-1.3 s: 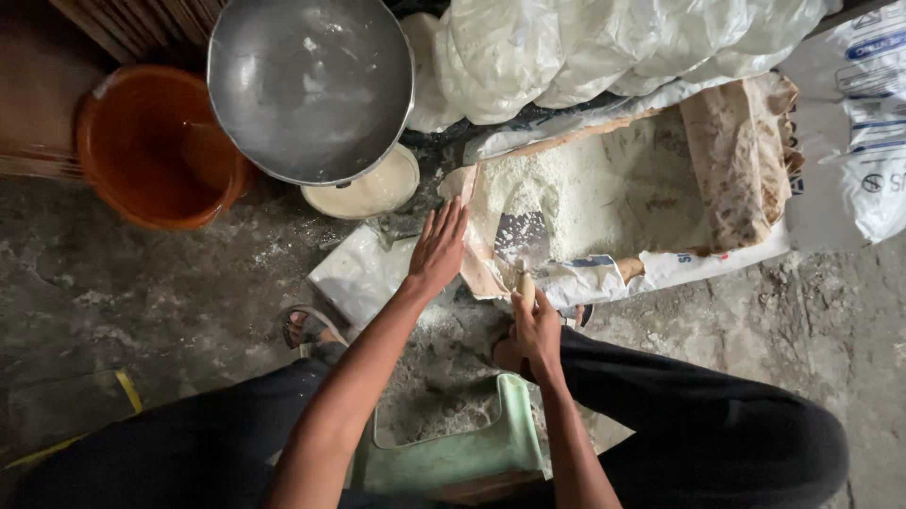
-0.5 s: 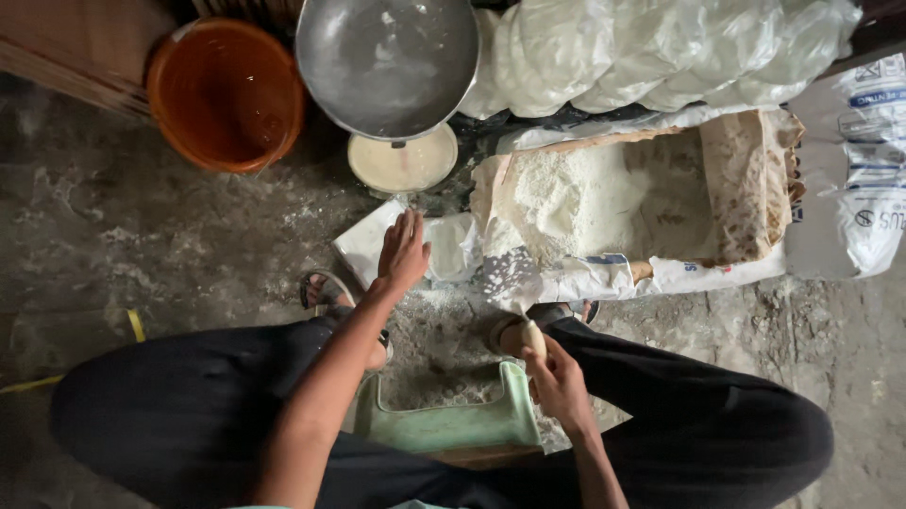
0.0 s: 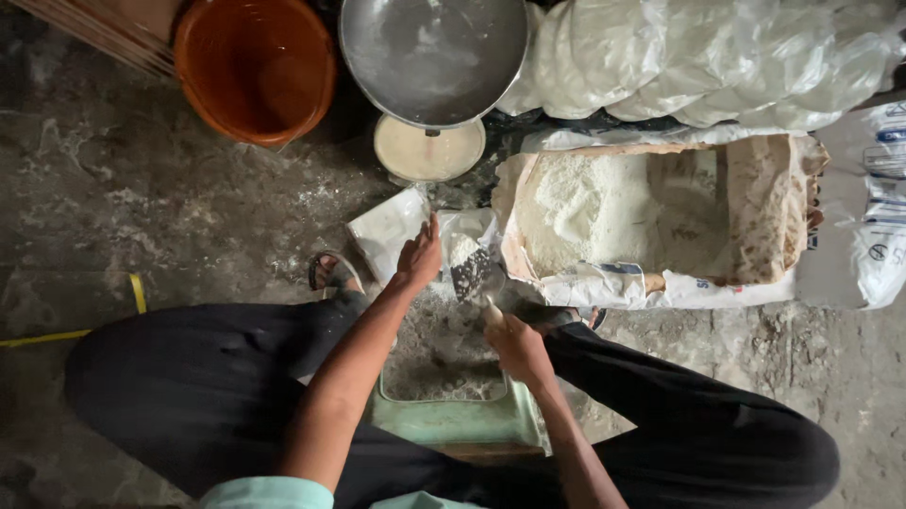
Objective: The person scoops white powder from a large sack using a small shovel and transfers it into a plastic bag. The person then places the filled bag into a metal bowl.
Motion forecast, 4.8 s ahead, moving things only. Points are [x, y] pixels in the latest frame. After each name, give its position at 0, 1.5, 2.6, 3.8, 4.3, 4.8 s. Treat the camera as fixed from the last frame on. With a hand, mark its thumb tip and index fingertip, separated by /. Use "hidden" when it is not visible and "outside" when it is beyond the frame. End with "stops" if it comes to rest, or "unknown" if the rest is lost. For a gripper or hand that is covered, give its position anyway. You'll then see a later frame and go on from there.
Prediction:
metal trowel with wooden handle: [477, 277] [491, 267] [607, 236] [590, 255] [507, 283] [477, 269]
left hand: [435, 247]/[432, 214] [442, 271]/[441, 259] [546, 197]/[565, 178] [499, 204]/[521, 179] [448, 249]/[445, 239] [440, 257]/[441, 227]
right hand: [491, 331]/[500, 321] [489, 302]/[500, 276] [592, 274]/[600, 281] [579, 312]/[573, 320] [522, 349]/[528, 334] [492, 319]/[502, 310]

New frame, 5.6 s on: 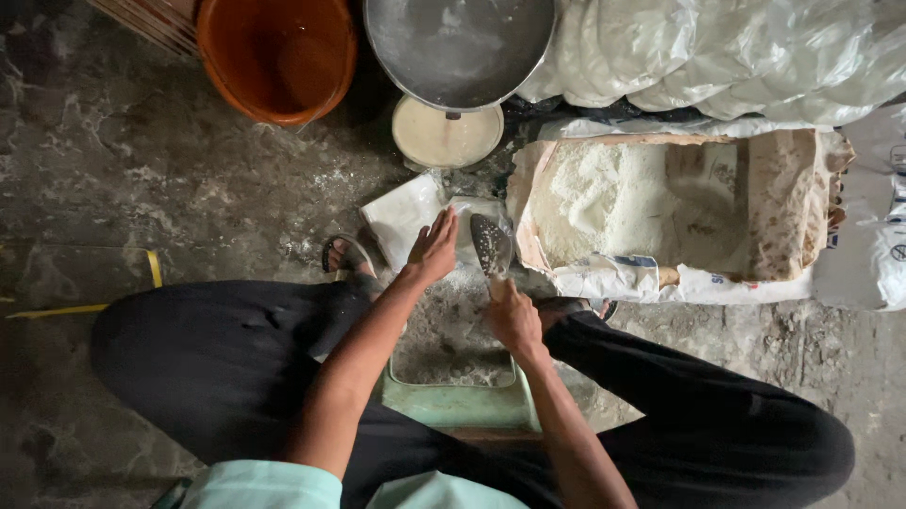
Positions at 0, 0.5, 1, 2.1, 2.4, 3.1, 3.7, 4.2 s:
metal trowel with wooden handle: [493, 254] [502, 254] [508, 274] [598, 255] [588, 231] [589, 223] [599, 255] [521, 285]
left hand: [450, 250]/[455, 221] [451, 251]/[457, 223] [453, 257]/[461, 225] [537, 232]/[551, 207] [537, 220]/[548, 198] [537, 219]/[548, 194] [497, 246]/[508, 215] [446, 261]/[454, 234]
right hand: [492, 302]/[501, 284] [498, 308]/[513, 290] [513, 335]/[526, 316] [601, 302]/[603, 299] [578, 267]/[589, 266] [577, 269]/[580, 261] [589, 319]/[591, 306] [537, 347]/[545, 326]

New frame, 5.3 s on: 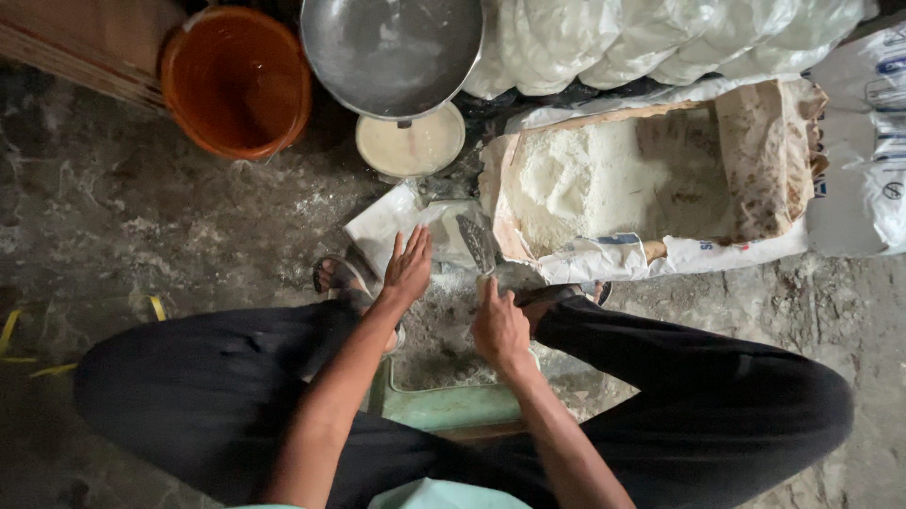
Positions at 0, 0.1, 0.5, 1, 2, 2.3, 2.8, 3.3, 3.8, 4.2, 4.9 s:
metal trowel with wooden handle: [481, 252] [466, 251] [467, 256] [477, 253] [475, 250] [484, 250] [499, 264] [500, 253] [559, 248] [548, 213] [563, 200]
left hand: [423, 263]/[428, 236] [423, 261]/[427, 235] [428, 267]/[440, 245] [435, 267]/[435, 248] [435, 247]/[431, 238] [430, 252]/[427, 238] [432, 264]/[427, 254] [444, 230]/[445, 215] [521, 225]/[522, 194] [507, 203]/[513, 172] [498, 208]/[504, 179]
right hand: [485, 318]/[491, 282] [476, 310]/[480, 277] [471, 309]/[482, 283] [487, 309]/[493, 280] [490, 297]/[483, 263] [493, 291]/[488, 259] [505, 309]/[506, 276] [514, 324]/[535, 306] [554, 289]/[550, 302] [534, 246]/[542, 255] [556, 238]/[555, 241]

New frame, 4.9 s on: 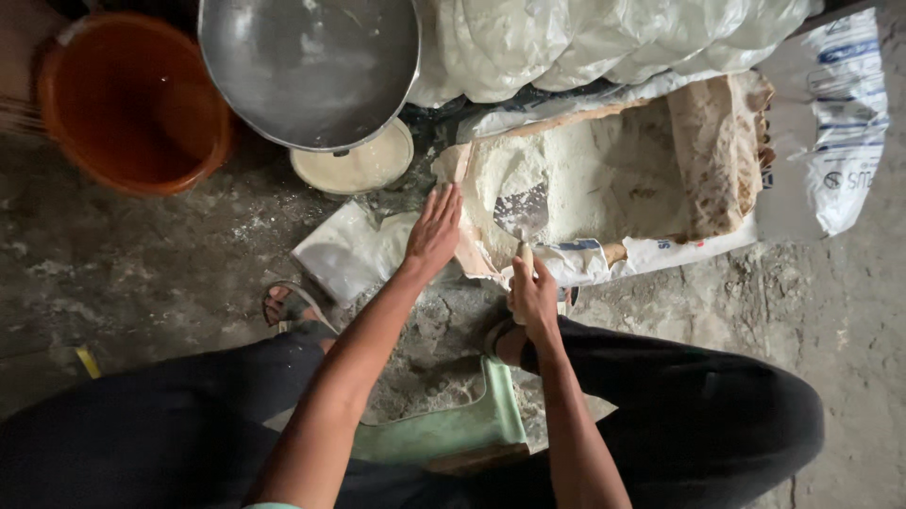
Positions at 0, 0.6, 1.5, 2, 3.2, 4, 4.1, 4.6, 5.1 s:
metal trowel with wooden handle: [522, 218] [473, 290] [433, 275] [431, 286] [498, 185] [503, 249] [486, 265] [432, 289] [424, 282]
clear plastic bag of white powder: [395, 240] [395, 240] [400, 261] [406, 260] [412, 250] [412, 250] [412, 250] [402, 262] [402, 260]
left hand: [456, 226]/[459, 196] [391, 270]/[394, 249] [384, 279]/[383, 247] [380, 282]/[380, 252] [456, 204]/[464, 177] [412, 231]/[412, 200] [393, 246]/[392, 216] [384, 286]/[378, 264] [386, 287]/[377, 260]
right hand: [518, 259]/[517, 259] [485, 352]/[484, 344] [446, 333]/[454, 312] [450, 347]/[443, 308] [490, 234]/[502, 223] [504, 313]/[503, 324] [496, 335]/[494, 328] [457, 347]/[458, 332] [443, 347]/[447, 319]

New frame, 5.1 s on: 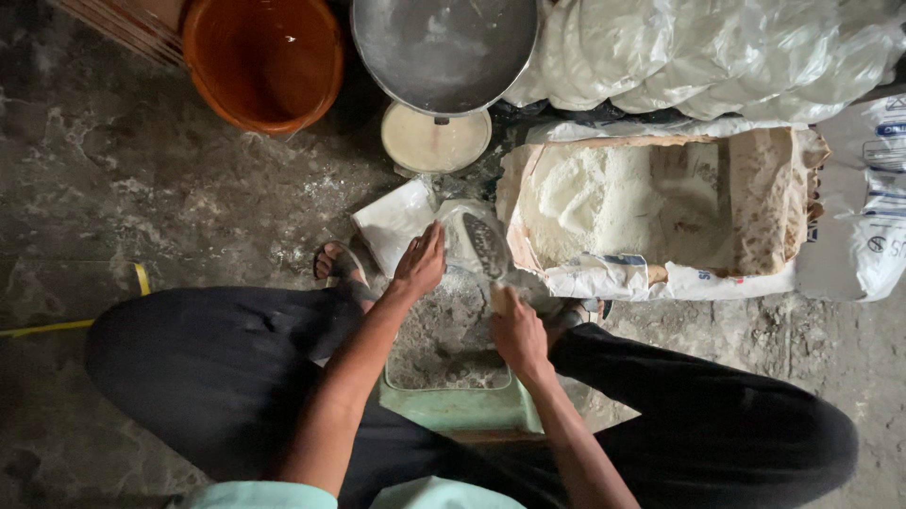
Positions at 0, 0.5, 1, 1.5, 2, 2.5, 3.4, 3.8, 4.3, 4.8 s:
metal trowel with wooden handle: [488, 254] [549, 266] [607, 252] [594, 233] [598, 242] [579, 259] [496, 252] [521, 260] [575, 230] [573, 236]
left hand: [444, 258]/[440, 232] [461, 249]/[466, 223] [533, 245]/[548, 221] [535, 238]/[553, 214] [536, 239]/[554, 214] [508, 244]/[518, 216] [444, 261]/[443, 233] [444, 258]/[444, 232] [446, 249]/[442, 218] [448, 245]/[429, 221]
right hand: [495, 317]/[502, 293] [553, 335]/[559, 325] [596, 286]/[605, 292] [589, 259]/[591, 266] [586, 271]/[581, 279] [575, 316]/[577, 315] [497, 298]/[504, 278] [522, 335]/[535, 314] [561, 256]/[583, 255] [501, 245]/[524, 258]

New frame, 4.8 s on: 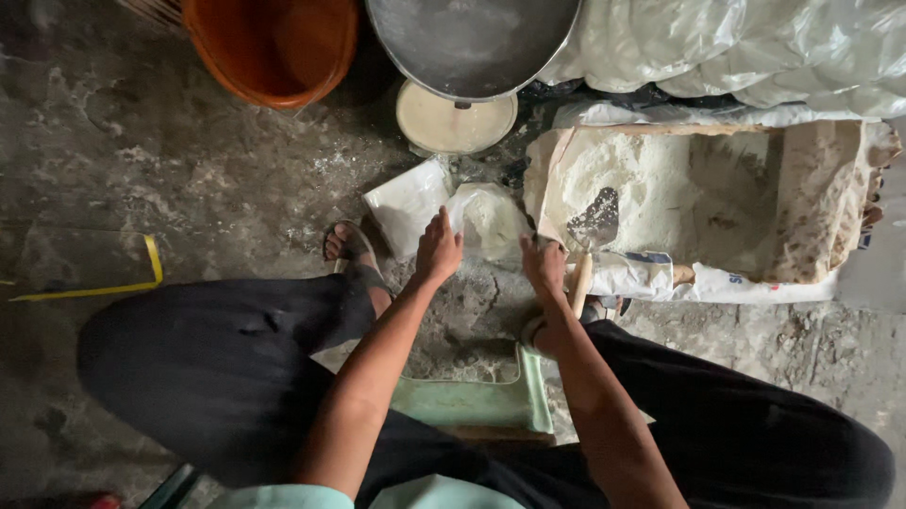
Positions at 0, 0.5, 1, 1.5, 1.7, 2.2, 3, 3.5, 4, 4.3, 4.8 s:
clear plastic bag of white powder: [488, 222] [491, 227] [495, 238] [497, 245] [501, 245] [500, 247] [489, 271] [492, 56] outside outside outside
left hand: [461, 234]/[442, 207] [462, 227]/[457, 228] [462, 232]/[453, 234] [458, 240]/[456, 245] [461, 246]/[456, 252] [466, 245]/[462, 250] [507, 261]/[509, 244] [468, 85]/[453, 8] [449, 7]/outside [453, 14]/outside [442, 63]/outside
right hand: [517, 236]/[541, 250] [526, 238]/[521, 249] [539, 236]/[531, 245] [533, 237]/[528, 244] [529, 236]/[534, 235] [528, 241]/[528, 233] [510, 237]/[501, 245] outside/[489, 8] outside outside outside

